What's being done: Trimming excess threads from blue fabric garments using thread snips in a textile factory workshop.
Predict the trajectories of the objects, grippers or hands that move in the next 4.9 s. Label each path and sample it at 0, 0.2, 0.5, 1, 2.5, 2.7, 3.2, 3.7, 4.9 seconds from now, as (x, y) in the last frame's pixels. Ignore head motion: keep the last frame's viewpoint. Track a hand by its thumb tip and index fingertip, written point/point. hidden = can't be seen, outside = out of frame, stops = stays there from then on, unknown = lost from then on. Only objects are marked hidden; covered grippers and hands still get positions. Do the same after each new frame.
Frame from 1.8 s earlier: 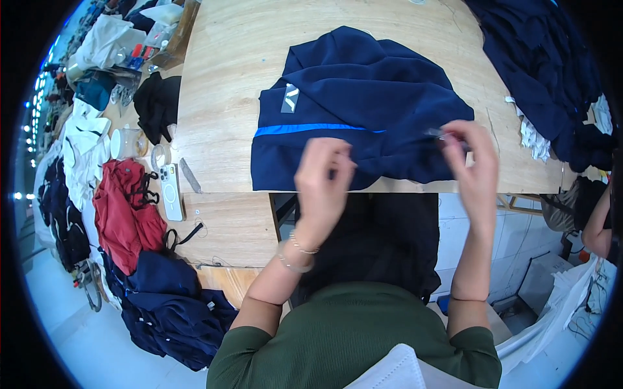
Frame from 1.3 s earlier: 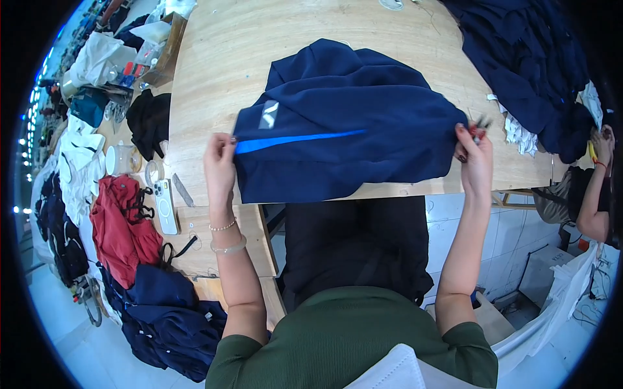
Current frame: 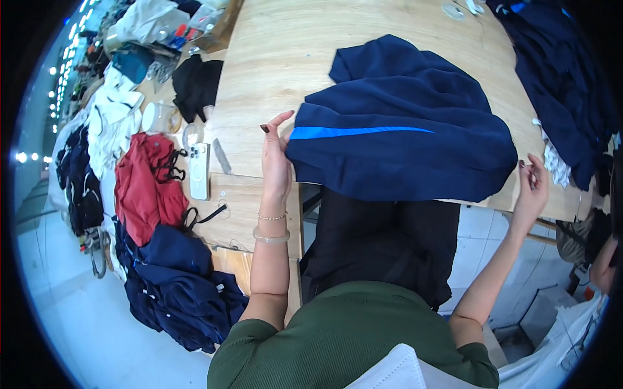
navy shorts with blue stripes: (401, 124) (395, 124) (404, 119) (405, 112) stops
red-handled thread snips: (532, 178) (504, 168) (392, 143) (390, 147) (405, 150) (403, 151) (401, 154) (419, 141) (406, 145)
left hand: (265, 125)/(289, 115) (258, 128)/(295, 110) (320, 138)/(313, 113) (349, 145)/(345, 120) (363, 162)/(369, 148) (368, 162)/(368, 152) (365, 165)/(369, 152) (368, 166)/(363, 126) (360, 153)/(352, 120)
right hand: (524, 166)/(528, 156) (482, 148)/(480, 138) (367, 142)/(366, 126) (363, 143)/(361, 136) (403, 159)/(417, 145) (401, 160)/(414, 146) (398, 162)/(411, 146) (414, 147)/(427, 137) (401, 156)/(413, 136)

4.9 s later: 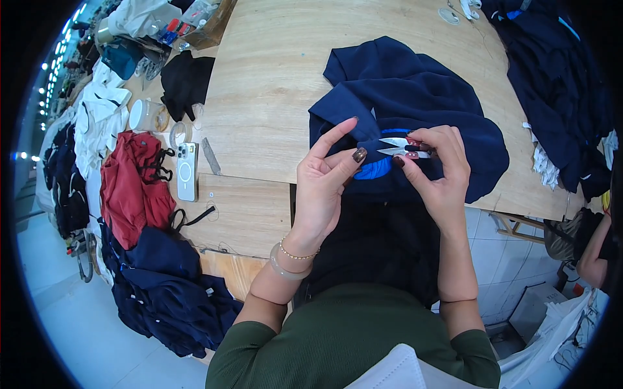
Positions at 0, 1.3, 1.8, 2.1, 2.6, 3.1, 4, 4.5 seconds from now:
navy shorts with blue stripes: (407, 115) (407, 114) (407, 116) (410, 113) (442, 126) (453, 118) (422, 120) (422, 116)
red-handled thread snips: (406, 148) (405, 154) (409, 159) (406, 155) (412, 165) (456, 170) (501, 178) (410, 166)
left hand: (360, 154)/(351, 121) (358, 155)/(344, 121) (359, 157)/(346, 123) (363, 154)/(349, 120) (394, 165)/(389, 127) (415, 150)/(415, 117) (366, 177)/(370, 147) (372, 143)/(378, 144)
right hand: (401, 158)/(413, 139) (396, 160)/(410, 144) (403, 164)/(415, 149) (400, 161)/(411, 146) (406, 168)/(411, 149) (449, 117)/(448, 118) (494, 177)/(490, 164) (415, 164)/(416, 146)

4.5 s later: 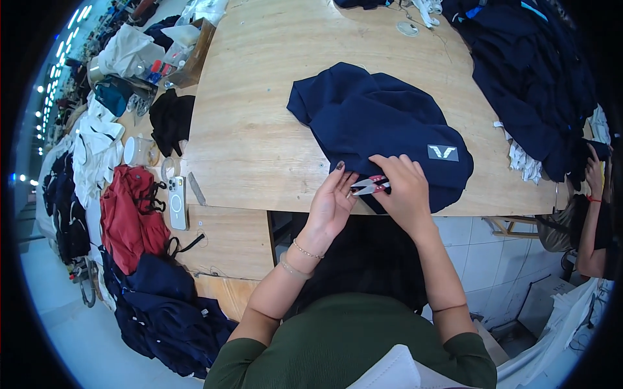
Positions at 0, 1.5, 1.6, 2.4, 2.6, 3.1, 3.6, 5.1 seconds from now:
red-handled thread snips: (373, 185) (404, 181) (404, 182) (423, 169) (428, 170) (430, 189) (411, 184) (406, 165)
left hand: (337, 166)/(344, 167) (342, 175)/(351, 164) (342, 175)/(352, 165) (360, 185)/(364, 167) (343, 174)/(354, 163) (347, 176)/(355, 169) (350, 180)/(359, 173) (347, 177)/(328, 149)
right hand: (379, 182)/(376, 164) (398, 189)/(418, 178) (397, 190)/(417, 178) (393, 170)/(393, 171) (400, 167)/(399, 169) (405, 179)/(412, 169) (388, 166)/(386, 159) (394, 167)/(390, 160)

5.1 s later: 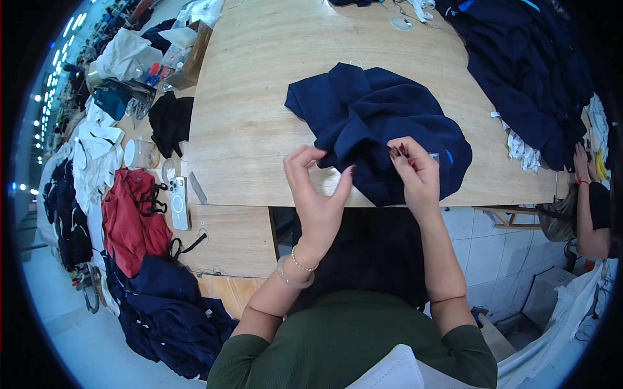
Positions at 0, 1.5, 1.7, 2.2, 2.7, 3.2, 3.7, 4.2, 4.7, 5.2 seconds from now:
navy shorts with blue stripes: (382, 130) (381, 134) (381, 132) (381, 136) (382, 137) (388, 139) (391, 142) (395, 145) (392, 144) (394, 137)
red-handled thread snips: (405, 156) (404, 165) (411, 156) (431, 103) (414, 95) (439, 192) (487, 160) (481, 166) (456, 158) (456, 187)
left hand: (347, 169)/(327, 142) (361, 164)/(375, 165) (358, 163)/(374, 163) (354, 192)/(363, 156) (352, 202)/(371, 162) (341, 160)/(344, 153) (287, 143)/(296, 140) (302, 150)/(309, 147) (421, 179)/(424, 183) (399, 166)/(409, 165)
right hand: (393, 158)/(389, 150) (399, 173)/(408, 153) (404, 161)/(413, 143) (404, 108)/(403, 113) (395, 99)/(392, 102) (434, 187)/(441, 181) (478, 163)/(472, 155) (470, 172)/(462, 161) (446, 167)/(438, 155) (448, 192)/(456, 179)

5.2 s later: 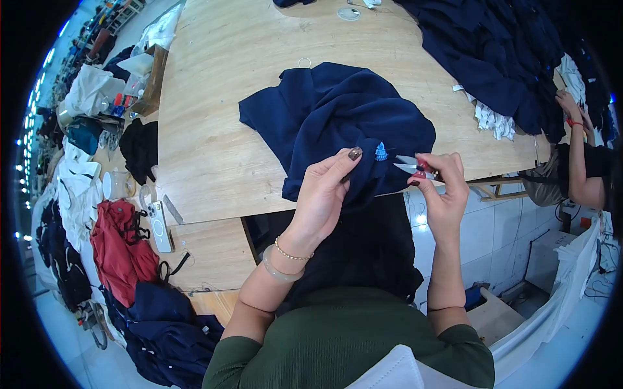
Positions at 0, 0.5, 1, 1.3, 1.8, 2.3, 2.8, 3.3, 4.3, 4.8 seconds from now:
navy shorts with blue stripes: (343, 128) (343, 129) (343, 129) (341, 124) (339, 125) (340, 125) (340, 134) (341, 101) (330, 76) (359, 114)
red-handled thread snips: (419, 168) (404, 159) (399, 159) (409, 158) (396, 163) (400, 164) (465, 140) (529, 81) (498, 15) (464, 148)
left hand: (352, 157)/(363, 154) (353, 155)/(366, 152) (354, 158)/(366, 154) (357, 161)/(355, 133) (362, 162)/(353, 131) (360, 161)/(354, 131) (337, 226)/(361, 217) (111, 144)/(115, 151) outside (280, 205)/(283, 203)
right hand: (412, 175)/(418, 160) (395, 167)/(407, 150) (391, 166)/(404, 150) (406, 167)/(409, 146) (402, 171)/(401, 151) (403, 173)/(402, 154) (450, 133)/(450, 144) (490, 72)/(491, 67) (473, 11)/(472, 21) (453, 152)/(447, 146)

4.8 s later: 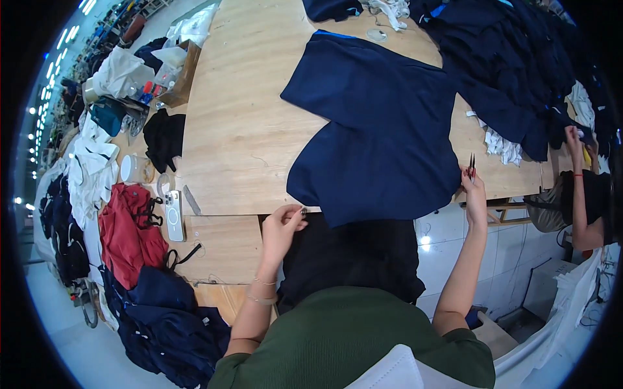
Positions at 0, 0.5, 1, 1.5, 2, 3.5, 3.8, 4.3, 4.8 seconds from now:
navy shorts with blue stripes: (378, 131) (376, 129) (346, 153) (350, 158) (353, 157) (359, 150) stops
red-handled thread snips: (472, 170) (492, 174) (446, 133) (431, 162) (428, 180) (453, 186) (444, 188) (444, 174) (443, 176)
left hand: (297, 208)/(299, 207) (223, 173)/(223, 170) (237, 150)/(232, 146) (399, 225)/(407, 200) (405, 214)/(405, 196) (411, 182)/(404, 156) (413, 183)/(408, 157) (404, 182)/(404, 160) (406, 181)/(410, 174)
right hand: (461, 174)/(456, 167) (480, 174)/(481, 165) (432, 134)/(429, 131) (428, 166)/(430, 161) (422, 184)/(422, 178) (433, 177)/(435, 163) (428, 175)/(431, 170) (429, 176)/(427, 176) (424, 178)/(422, 180)

